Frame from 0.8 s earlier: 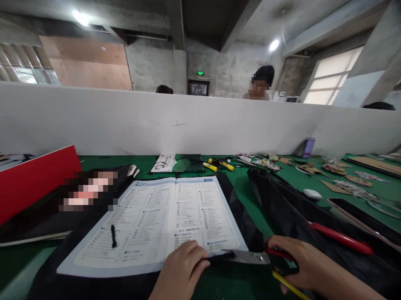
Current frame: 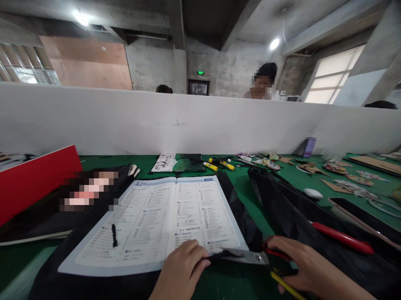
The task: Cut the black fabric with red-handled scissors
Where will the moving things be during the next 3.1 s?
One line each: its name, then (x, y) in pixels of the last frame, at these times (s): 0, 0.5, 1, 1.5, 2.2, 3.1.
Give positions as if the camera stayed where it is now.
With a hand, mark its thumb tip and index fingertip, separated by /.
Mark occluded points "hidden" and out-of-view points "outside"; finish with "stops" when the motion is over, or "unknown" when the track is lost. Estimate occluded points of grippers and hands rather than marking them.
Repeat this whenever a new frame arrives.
right hand: (282, 288)/(267, 255) (283, 292)/(266, 258) (283, 289)/(269, 260) (279, 280)/(275, 263) (279, 275)/(269, 255) (283, 275)/(266, 247)

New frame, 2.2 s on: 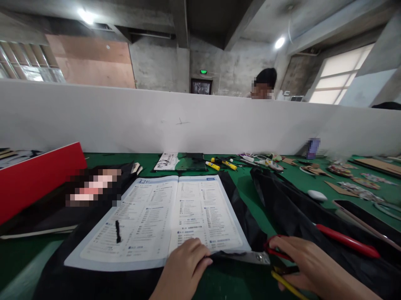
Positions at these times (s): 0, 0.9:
right hand: (282, 276)/(271, 255) (285, 276)/(268, 247)

